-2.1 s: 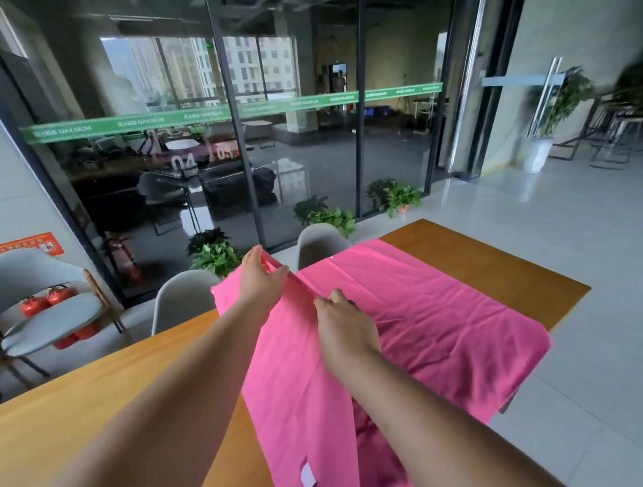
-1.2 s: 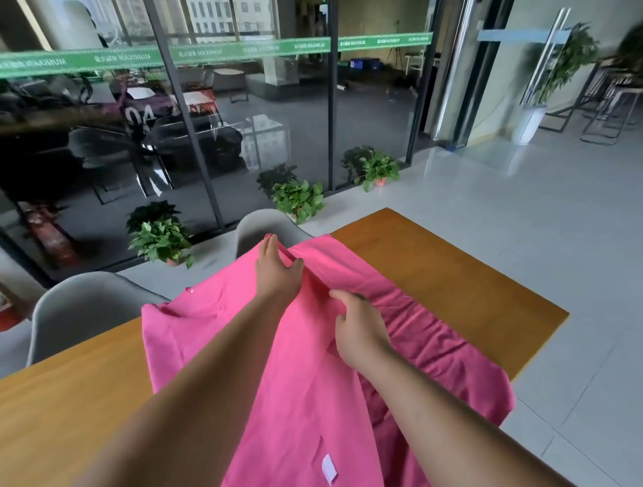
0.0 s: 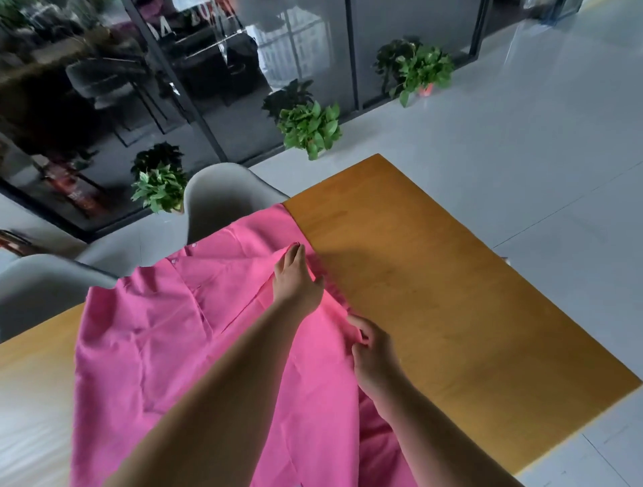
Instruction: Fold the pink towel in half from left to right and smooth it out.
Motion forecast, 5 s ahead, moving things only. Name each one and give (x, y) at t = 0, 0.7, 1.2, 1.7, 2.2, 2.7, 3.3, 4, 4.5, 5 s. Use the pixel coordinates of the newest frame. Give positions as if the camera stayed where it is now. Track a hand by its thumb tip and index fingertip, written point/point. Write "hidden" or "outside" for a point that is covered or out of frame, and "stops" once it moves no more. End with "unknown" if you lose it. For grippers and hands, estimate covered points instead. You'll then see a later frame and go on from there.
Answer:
pink towel: (231, 356) (232, 358) (227, 392) (216, 417) (233, 429) (234, 433) (238, 433) (236, 416) stops
left hand: (319, 274)/(298, 244) (327, 330)/(320, 299) (310, 433)/(307, 419) outside outside outside outside outside outside outside
right hand: (363, 349)/(347, 317) (357, 362)/(359, 335) (369, 447)/(386, 399) outside/(400, 476) (444, 482)/(437, 476) outside outside outside outside outside

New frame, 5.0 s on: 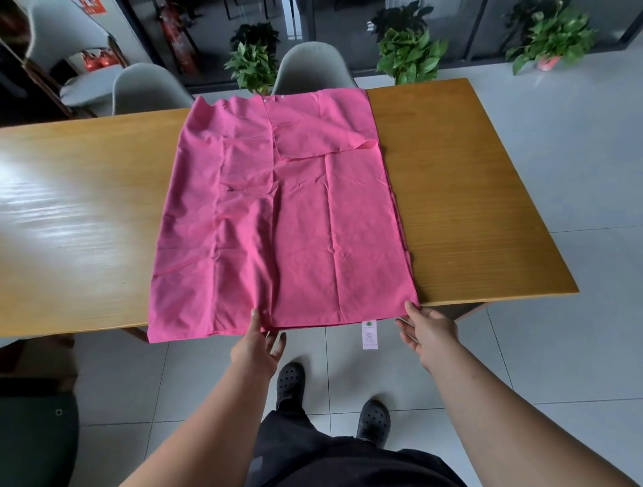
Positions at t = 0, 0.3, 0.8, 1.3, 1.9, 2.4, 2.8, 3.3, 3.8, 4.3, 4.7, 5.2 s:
pink towel: (278, 204) (278, 206) (277, 208) (275, 204) (281, 216) (282, 214) (282, 214) (280, 214) (279, 214) (289, 215) (295, 217) (289, 212)
left hand: (263, 306)/(269, 320) (265, 309)/(269, 317) (248, 321)/(253, 325) (259, 299)/(263, 302) (279, 330)/(284, 334) (262, 346)/(265, 344) (182, 341)/(179, 350) (136, 331)/(144, 341) (121, 311)/(122, 321) (135, 338)/(139, 347) (131, 347)/(135, 347) (141, 302)/(143, 293)
right hand: (405, 302)/(405, 306) (402, 298)/(404, 302) (404, 305)/(407, 308) (410, 284)/(413, 284) (416, 314)/(420, 316) (391, 333)/(395, 341) (282, 334)/(282, 345) (262, 328)/(266, 331) (263, 310)/(266, 315) (257, 335)/(262, 328) (271, 346)/(269, 346) (294, 310)/(285, 314)

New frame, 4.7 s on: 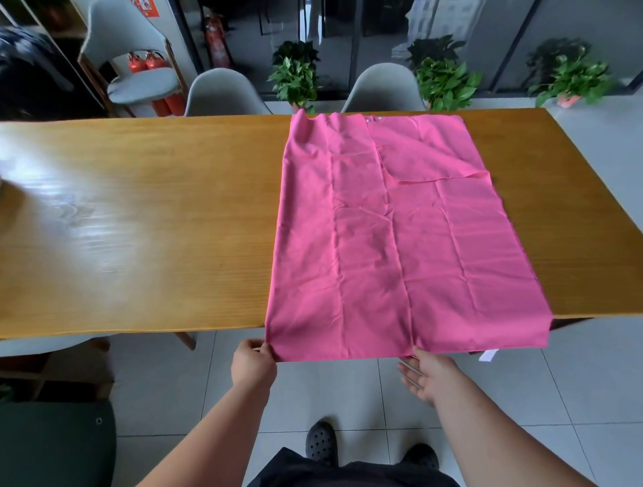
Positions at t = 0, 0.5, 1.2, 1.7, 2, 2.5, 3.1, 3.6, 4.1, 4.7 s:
pink towel: (394, 226) (381, 221) (381, 221) (381, 221) (376, 205) (372, 190) (365, 186) (374, 183) (376, 179) (382, 180)
left hand: (264, 347)/(266, 348) (284, 301)/(285, 292) (378, 219)/(374, 204) (390, 174)/(390, 165) (397, 161)/(397, 157) (417, 119)/(419, 111) (430, 129)/(423, 122) (426, 115)/(416, 115) (426, 108)/(413, 110) (393, 105)/(384, 109)
right hand: (411, 352)/(407, 352) (435, 316)/(428, 319) (438, 206)/(435, 209) (415, 183)/(416, 174) (408, 179)/(413, 173) (451, 117)/(450, 125) (455, 121)/(466, 123) (457, 110)/(457, 110) (454, 106)/(458, 113) (456, 102)/(460, 106)

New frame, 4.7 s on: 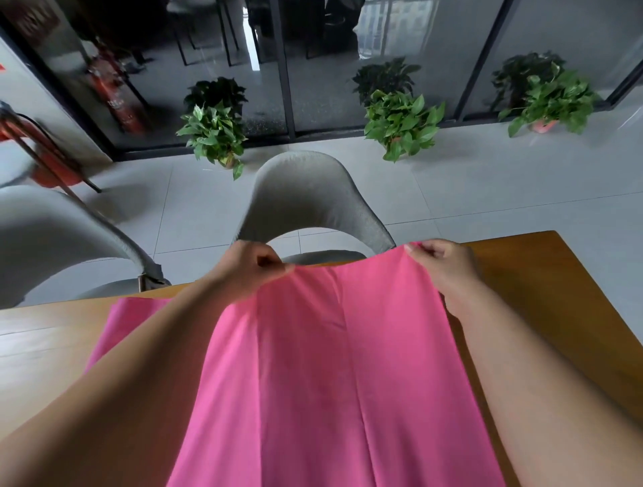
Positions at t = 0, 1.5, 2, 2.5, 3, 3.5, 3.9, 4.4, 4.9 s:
pink towel: (291, 392) (298, 403) (300, 399) (296, 397) (294, 402) (292, 401) (289, 400) (282, 402) (268, 405)
left hand: (289, 271)/(274, 277) (91, 319)/(119, 289) (112, 310)/(110, 303) (88, 295)/(85, 306) (91, 306)/(93, 331) (82, 306)/(78, 331) (80, 301)/(67, 331) (60, 309)/(62, 319) (70, 314)/(58, 302)
right hand: (406, 252)/(413, 258) (229, 288)/(231, 275) (223, 294)/(227, 286) (224, 289)/(228, 282) (222, 288)/(231, 281) (234, 290)/(239, 289) (235, 289)/(239, 287) (230, 287)/(237, 286) (248, 269)/(264, 255)

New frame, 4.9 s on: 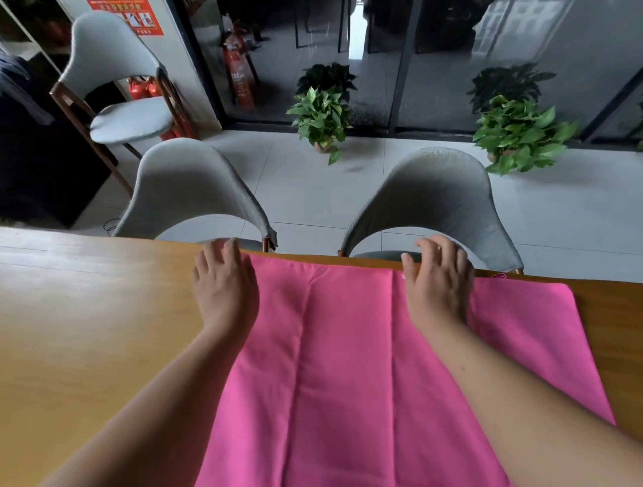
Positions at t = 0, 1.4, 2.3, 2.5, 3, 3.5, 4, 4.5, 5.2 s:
pink towel: (390, 392) (396, 437) (396, 437) (398, 444) (397, 452) outside stops
left hand: (246, 260)/(237, 247) (339, 301)/(298, 272) (273, 429)/(244, 378) (273, 401)/(241, 354) (285, 458)/(261, 397) outside outside outside outside
right hand: (406, 256)/(421, 246) (513, 305)/(564, 293) (425, 426)/(456, 380) (422, 391)/(451, 349) (392, 458)/(422, 405) outside outside outside outside

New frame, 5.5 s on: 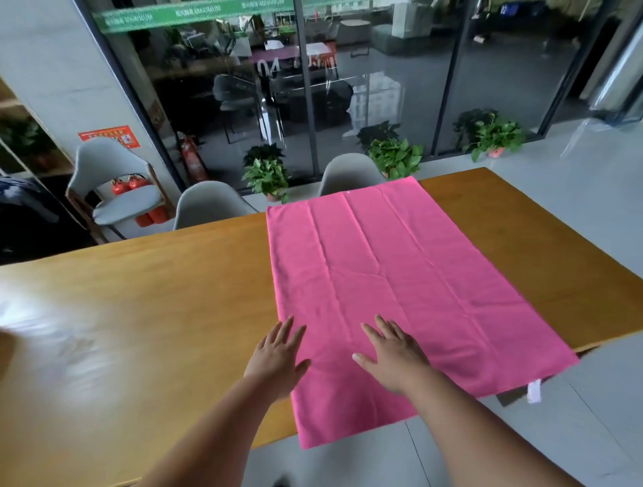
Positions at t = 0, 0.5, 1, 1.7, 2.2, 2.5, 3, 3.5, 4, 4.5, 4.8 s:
pink towel: (387, 286) (387, 286) (387, 286) (387, 286) (377, 290) (378, 290) (380, 291) (356, 292) (360, 291) (376, 284) (379, 287)
left hand: (310, 356)/(303, 318) (246, 317)/(248, 286) (279, 270)/(283, 248) (273, 260)/(272, 239) (265, 266)/(264, 254) (269, 261)/(270, 253) (263, 263)/(267, 252) (234, 271)/(235, 252) (248, 223)/(251, 211) (325, 188)/(321, 173) (367, 190)/(360, 176)
right hand: (355, 350)/(366, 318) (258, 337)/(279, 308) (265, 305)/(288, 285) (249, 315)/(271, 291) (269, 330)/(272, 310) (276, 320)/(273, 303) (280, 329)/(276, 306) (258, 326)/(247, 308) (275, 290)/(267, 269) (360, 260)/(353, 239) (404, 250)/(401, 235)

